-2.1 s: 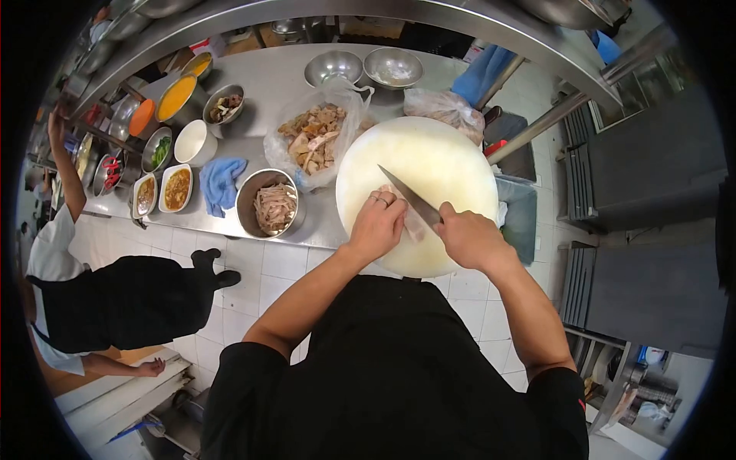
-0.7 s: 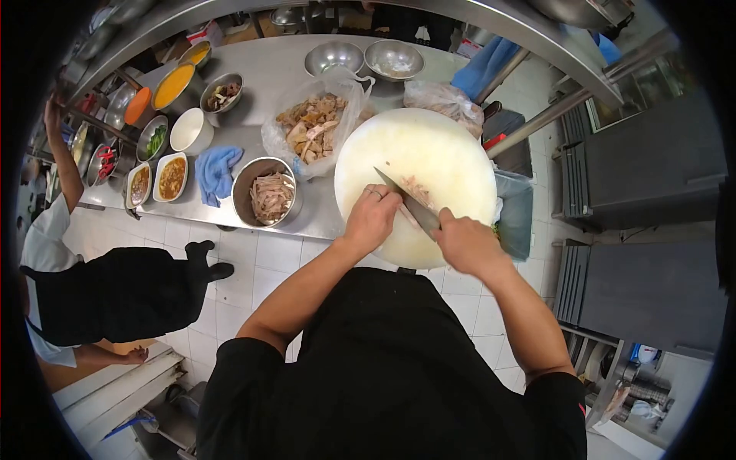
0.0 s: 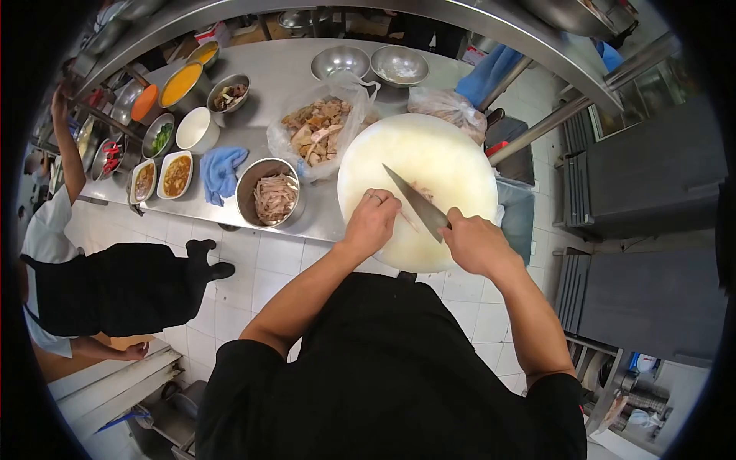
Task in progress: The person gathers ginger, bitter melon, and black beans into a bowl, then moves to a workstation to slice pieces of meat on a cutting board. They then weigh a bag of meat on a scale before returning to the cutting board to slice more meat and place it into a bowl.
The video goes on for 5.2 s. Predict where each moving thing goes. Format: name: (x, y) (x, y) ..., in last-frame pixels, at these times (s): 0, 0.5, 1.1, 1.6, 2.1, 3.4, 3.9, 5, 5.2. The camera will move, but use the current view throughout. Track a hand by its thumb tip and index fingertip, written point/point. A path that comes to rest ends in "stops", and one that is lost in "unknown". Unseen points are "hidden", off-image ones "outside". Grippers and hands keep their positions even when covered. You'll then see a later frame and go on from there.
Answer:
large chef's knife with black handle: (423, 207) (416, 209) (436, 218) (313, 203) (421, 195) (428, 232) (421, 225) (408, 212) (414, 218)
pale pink piece of cooked meat: (408, 214) (410, 207) (416, 204) (278, 195) hidden hidden hidden hidden hidden
small browned piece of cooked meat: hidden hidden hidden hidden (315, 124) (406, 223) (405, 221) (402, 219) (404, 214)
left hand: (394, 209)/(396, 208) (395, 210)/(396, 207) (431, 211)/(417, 178) (273, 174)/(273, 176) (324, 134)/(323, 125) (396, 216)/(400, 211) (394, 217)/(398, 212) (386, 215)/(392, 211) (385, 215)/(391, 210)
right hand: (445, 231)/(457, 229) (440, 226)/(449, 226) (442, 235)/(443, 241) (329, 226)/(334, 227) (423, 229)/(424, 230) (452, 265)/(463, 258) (440, 249)/(453, 246) (429, 233)/(441, 230) (439, 241)/(451, 237)

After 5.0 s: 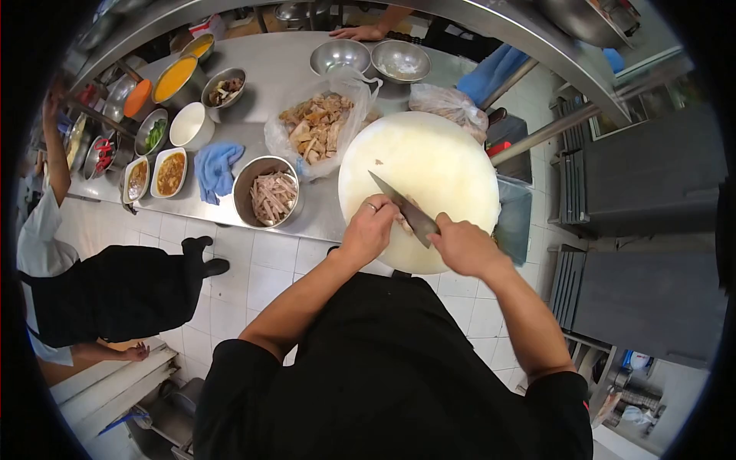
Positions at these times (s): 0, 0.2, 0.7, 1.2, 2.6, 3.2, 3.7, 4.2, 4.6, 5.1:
large chef's knife with black handle: (412, 214) (419, 221) (411, 215) (459, 228) (422, 195) (419, 197) (453, 220) (458, 217) (457, 217) (444, 208)
small browned piece of cooked meat: (405, 221) (407, 216) (402, 209) (419, 216) hidden hidden hidden hidden hidden hidden
large chunk of cooked meat: hidden hidden hidden hidden (325, 122) (314, 122) (417, 216) (399, 198) (427, 223) (427, 225)
left hand: (389, 216)/(395, 212) (388, 216)/(394, 212) (386, 212)/(391, 207) (426, 228)/(411, 191) (336, 134)/(337, 121) (318, 127)/(315, 124) (415, 225)/(417, 200) (389, 183)/(394, 185) (426, 233)/(429, 218) (419, 223)/(423, 214)
right hand: (433, 236)/(445, 233) (444, 245)/(456, 241) (433, 234)/(444, 231) (473, 250)/(469, 260) (428, 226)/(426, 230) (427, 229)/(429, 231) (471, 250)/(477, 239) (475, 246)/(479, 240) (476, 248)/(481, 240) (464, 237)/(472, 230)

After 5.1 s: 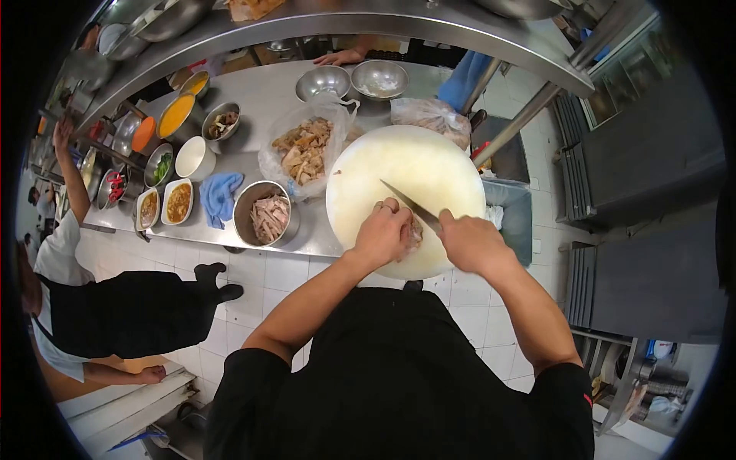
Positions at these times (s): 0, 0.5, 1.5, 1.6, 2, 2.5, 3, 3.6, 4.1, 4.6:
large chef's knife with black handle: (421, 212) (412, 218) (403, 222) (404, 218) (405, 220) (402, 230) (398, 225) (392, 225) (390, 230) (397, 230)
left hand: (402, 229)/(406, 220) (400, 229)/(402, 222) (395, 234)/(397, 230) (394, 233)/(396, 229) (393, 235)/(395, 230) (391, 240)/(392, 235) (389, 241)/(390, 236) (386, 243)/(387, 237) stops
right hand: (443, 237)/(452, 230) (440, 243)/(451, 237) (438, 244)/(445, 239) (438, 236)/(444, 231) (435, 238)/(442, 231) (429, 244)/(441, 239) (430, 240)/(437, 235) (420, 240)/(430, 231) (424, 252)/(429, 246) (431, 247)/(434, 240)

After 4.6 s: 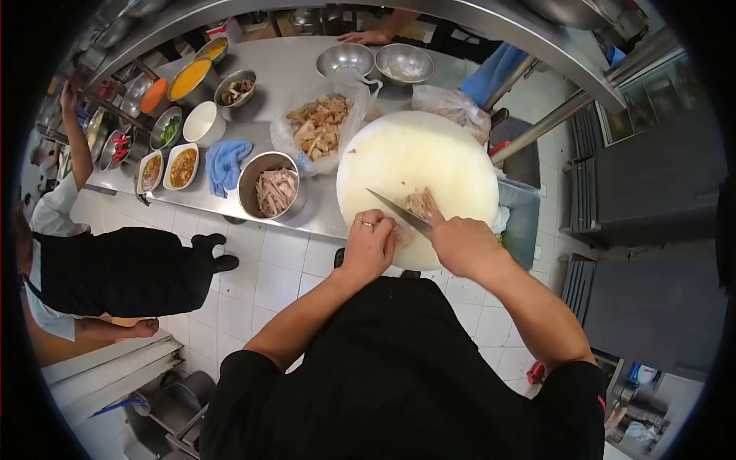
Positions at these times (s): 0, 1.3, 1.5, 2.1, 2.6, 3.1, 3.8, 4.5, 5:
large chef's knife with black handle: (408, 217) (410, 238) (404, 235) (462, 231) (318, 213) (482, 211) (471, 224) (437, 199) (439, 198)
large chunk of cooked meat: (411, 215) (414, 212) (414, 211) (421, 209) (289, 191) (269, 190) hidden hidden hidden
left hand: (390, 229)/(392, 224) (386, 236)/(390, 231) (385, 235)/(389, 230) (426, 241)/(418, 188) (306, 172)/(296, 168) (420, 191)/(430, 171) (288, 184)/(289, 175) (260, 180)/(263, 174) (276, 197)/(278, 194)
right hand: (441, 239)/(445, 233) (440, 258)/(448, 254) (429, 253)/(441, 252) (469, 252)/(468, 259) (332, 228)/(333, 228) (476, 244)/(474, 237) (466, 260)/(464, 256) (437, 231)/(435, 226) (438, 230)/(436, 226)

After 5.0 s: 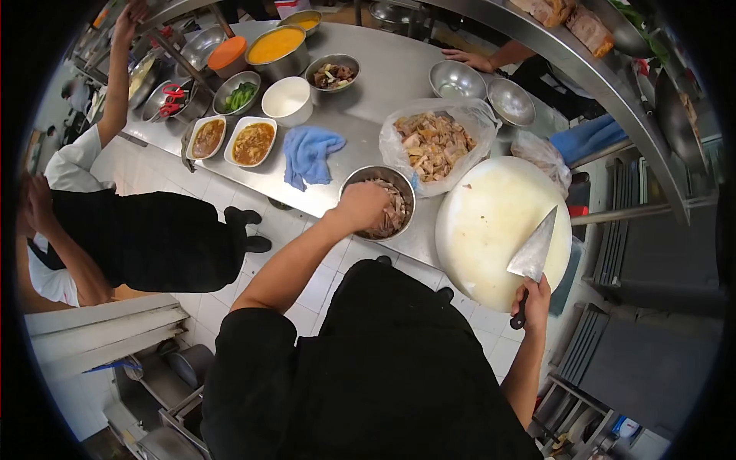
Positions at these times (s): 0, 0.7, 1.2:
left hand: (378, 210)/(379, 207) (580, 222)/(578, 208) (426, 199)/(426, 193)

